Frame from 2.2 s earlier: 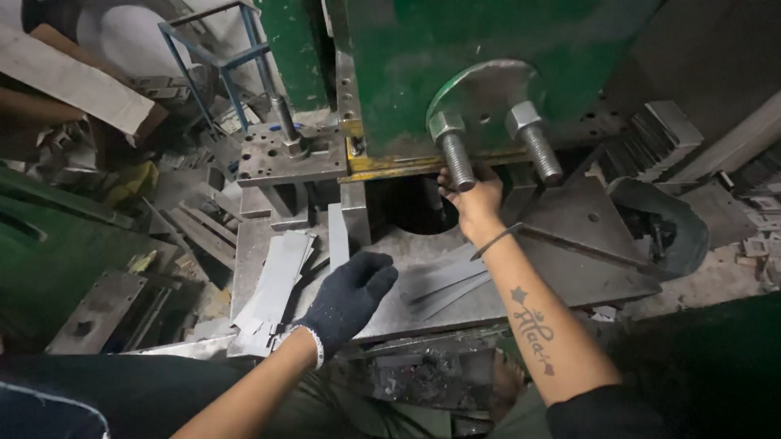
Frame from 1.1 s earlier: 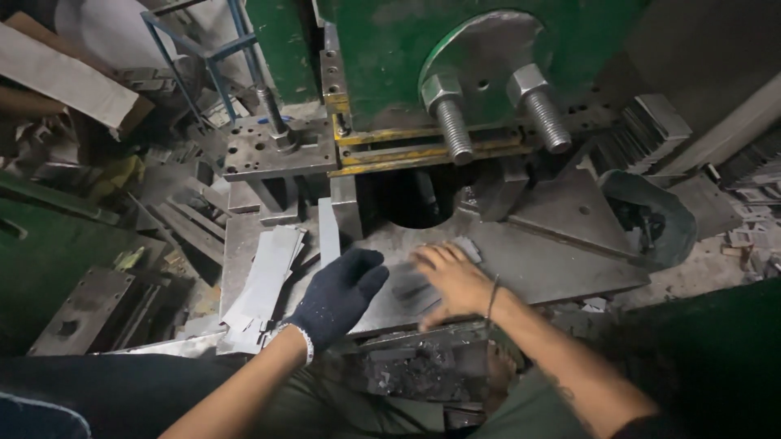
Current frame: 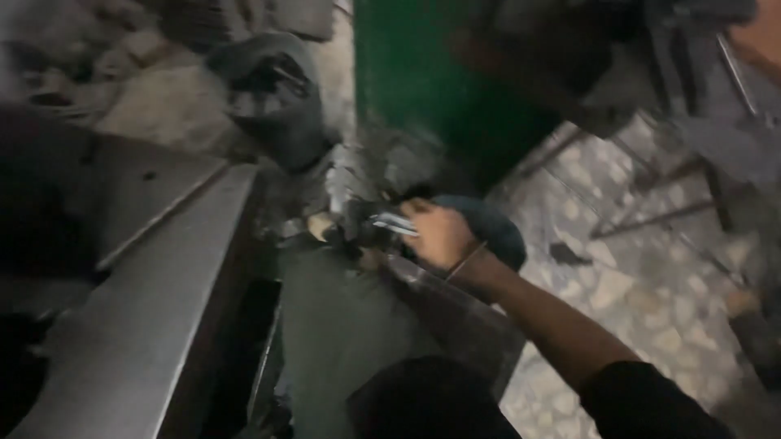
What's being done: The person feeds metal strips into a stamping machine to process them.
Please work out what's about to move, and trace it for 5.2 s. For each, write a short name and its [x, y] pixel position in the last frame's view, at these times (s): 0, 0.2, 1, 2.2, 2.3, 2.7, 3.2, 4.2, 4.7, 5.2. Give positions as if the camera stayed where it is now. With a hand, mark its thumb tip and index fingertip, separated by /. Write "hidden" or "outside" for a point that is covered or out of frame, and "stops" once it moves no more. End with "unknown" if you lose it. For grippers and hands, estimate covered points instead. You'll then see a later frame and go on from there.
small pile of grey metal strips: [398, 224] [464, 237] hidden hidden hidden hidden hidden hidden hidden hidden
thick stack of grey metal strips: hidden hidden hidden outside outside outside [157, 405] outside outside outside
right hand: [406, 240]/[404, 213] [470, 248]/[471, 229] [400, 277]/[406, 261] [51, 436]/[48, 417] [56, 435]/[52, 416] [76, 422]/[85, 389] [205, 377]/[224, 380] [155, 437]/outside [204, 418]/[197, 410] [117, 357]/[101, 395]

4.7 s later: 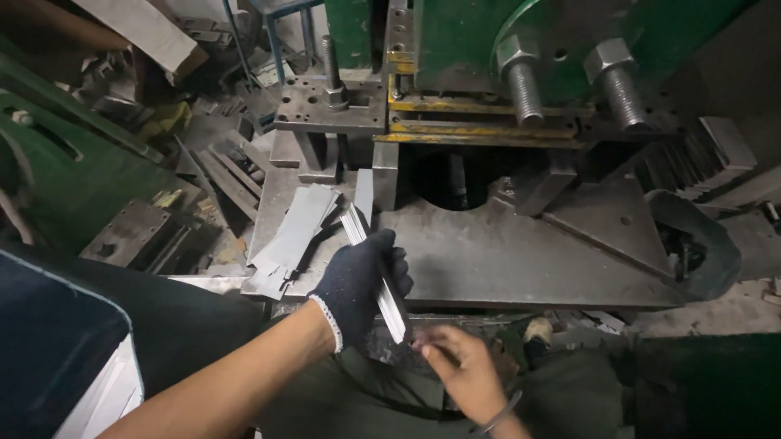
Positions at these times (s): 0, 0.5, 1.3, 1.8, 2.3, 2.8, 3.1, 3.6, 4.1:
thick stack of grey metal strips: [376, 274] [386, 260] [392, 266] [360, 248] [374, 259] [377, 263] stops
grey metal strip: hidden hidden [422, 260] [482, 183] [473, 131] stops
grey metal strip: hidden hidden hidden [391, 250] [400, 260] [403, 268] stops
left hand: [390, 232]/[395, 250] [408, 238]/[410, 244] [423, 255]/[423, 254] [401, 235]/[401, 242] [413, 244]/[413, 250] [418, 253]/[412, 264] [419, 253]/[414, 265] [421, 252]/[418, 261] [425, 253]/[421, 262]
right hand: [428, 343]/[424, 329] [463, 266]/[420, 257] [442, 256]/[435, 252] [486, 197]/[488, 198] [485, 147]/[487, 142] [489, 145]/[487, 146] [491, 140]/[492, 144] stops

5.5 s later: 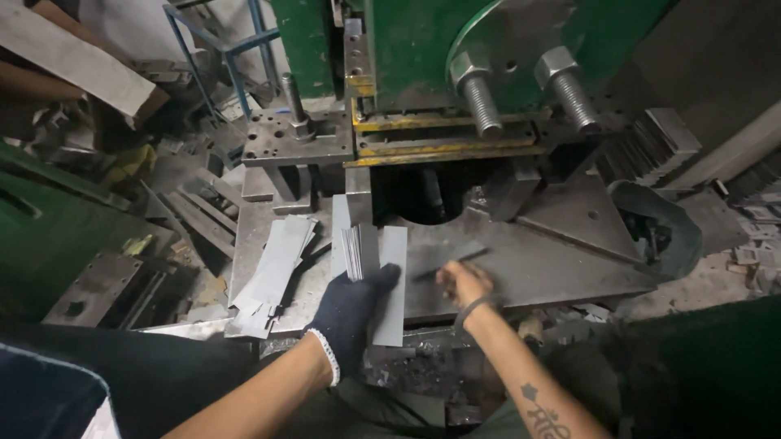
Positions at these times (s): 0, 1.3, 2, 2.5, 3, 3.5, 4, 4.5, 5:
thick stack of grey metal strips: [364, 283] [369, 297] [379, 297] [378, 292] [376, 292] [374, 290] [382, 294] [384, 297] [377, 298]
grey metal strip: [390, 285] [440, 143] [442, 146] [443, 149] [443, 267] stops
grey metal strip: hidden hidden hidden hidden [409, 284] [451, 155] [441, 142] stops
left hand: [394, 268]/[402, 281] [396, 272]/[402, 296] [394, 282]/[402, 277] [401, 277]/[404, 278] [407, 282]/[403, 280] [397, 267]/[401, 280] [404, 270]/[408, 284] [404, 280]/[411, 289] [398, 282]/[402, 290]
right hand: [450, 263]/[449, 264] [460, 152]/[465, 147] [464, 154]/[463, 149] [469, 151]/[460, 152] [441, 261]/[436, 268] [462, 164]/[465, 162] [459, 151]/[460, 148] stops

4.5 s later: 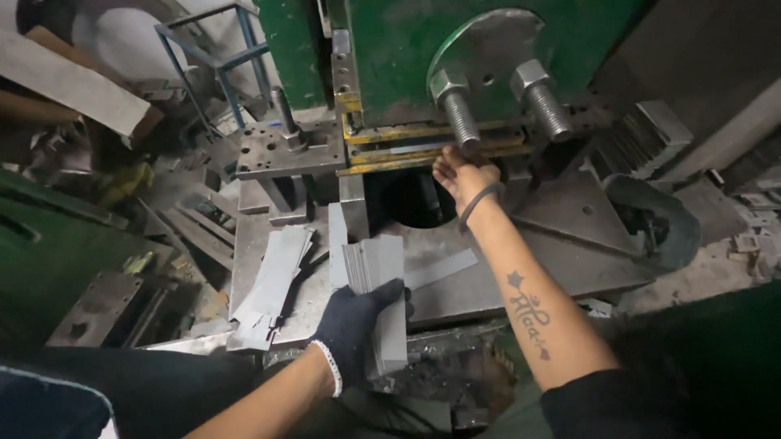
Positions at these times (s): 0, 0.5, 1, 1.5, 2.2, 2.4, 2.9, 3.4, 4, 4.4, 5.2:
grey metal strip: [431, 148] [432, 148] [436, 190] [441, 233] [437, 273] [437, 273] [437, 273] [437, 273] [437, 273] [437, 273] hidden
grey metal strip: hidden hidden hidden [385, 299] [437, 183] [433, 157] [429, 147] [431, 151] [430, 150] [434, 186] [443, 273]
right hand: [447, 151]/[449, 153] [446, 153]/[449, 156] [450, 155]/[447, 154] [451, 237]/[447, 243] [451, 186]/[457, 188] [450, 166]/[453, 165] [449, 154]/[451, 148] [452, 154]/[456, 155] [450, 152]/[455, 152] [455, 157]/[453, 151] [431, 267]/[421, 272]

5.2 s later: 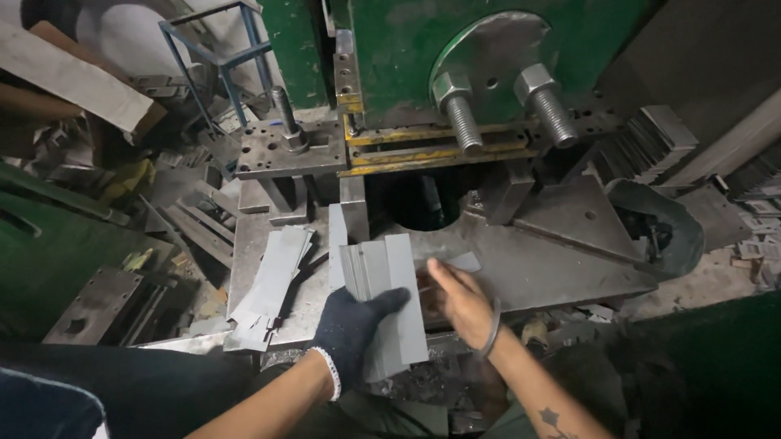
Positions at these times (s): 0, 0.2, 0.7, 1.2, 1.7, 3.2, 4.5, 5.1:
grey metal strip: [406, 299] [413, 273] [428, 152] [428, 154] [433, 151] [436, 272] stops
grey metal strip: hidden hidden hidden hidden hidden [437, 192] [432, 149] [433, 158]
left hand: [402, 292]/[396, 299] [400, 284]/[396, 295] [400, 292]/[402, 301] [397, 290]/[402, 297] [398, 291]/[406, 299] [389, 281]/[396, 291] [396, 291]/[402, 302] [393, 296]/[413, 296]
right hand: [430, 268]/[420, 272] [419, 257]/[422, 258] [446, 165]/[446, 157] [449, 156]/[453, 156] [454, 160]/[456, 158] [447, 198]/[452, 197] [448, 154]/[452, 154] [452, 158]/[450, 155]

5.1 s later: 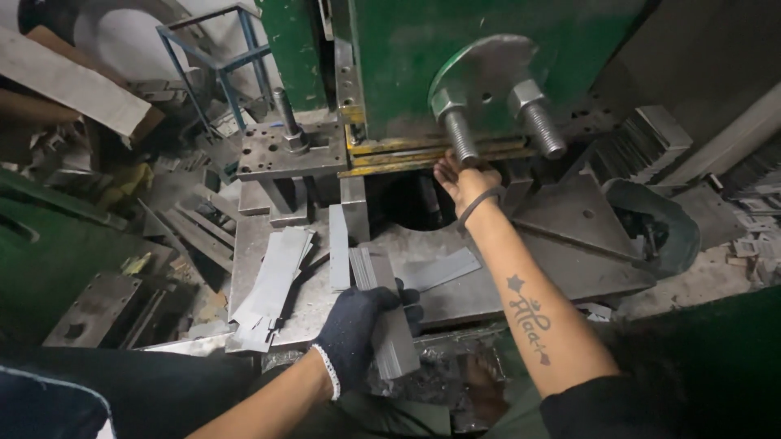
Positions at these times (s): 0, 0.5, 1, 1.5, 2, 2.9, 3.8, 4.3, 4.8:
thick stack of grey metal strips: [384, 312] [380, 308] [370, 305] [366, 304] [371, 308] [374, 311] [373, 312] [369, 310] [375, 314]
grey metal strip: [434, 158] [435, 166] [441, 268] [441, 268] [441, 268] [441, 268] hidden hidden hidden
grey metal strip: hidden hidden [403, 296] [450, 169] [428, 150] hidden [442, 270] stops
grey metal strip: hidden hidden hidden [395, 295] [401, 300] [407, 304] [404, 308] [450, 167] [435, 148]
left hand: [395, 295]/[414, 295] [399, 292]/[405, 293] [405, 290]/[400, 290] [398, 283]/[389, 283] [404, 289]/[401, 294] [411, 291]/[406, 298] [405, 295]/[392, 304] [392, 282]/[398, 291] [399, 286]/[401, 297]
right hand: [453, 158]/[450, 156] [458, 170]/[450, 176] [438, 273]/[435, 282] [459, 180]/[464, 179] [448, 156]/[450, 154] [458, 157]/[452, 155] [435, 277]/[432, 283] [462, 176]/[464, 176] [453, 155]/[459, 154]

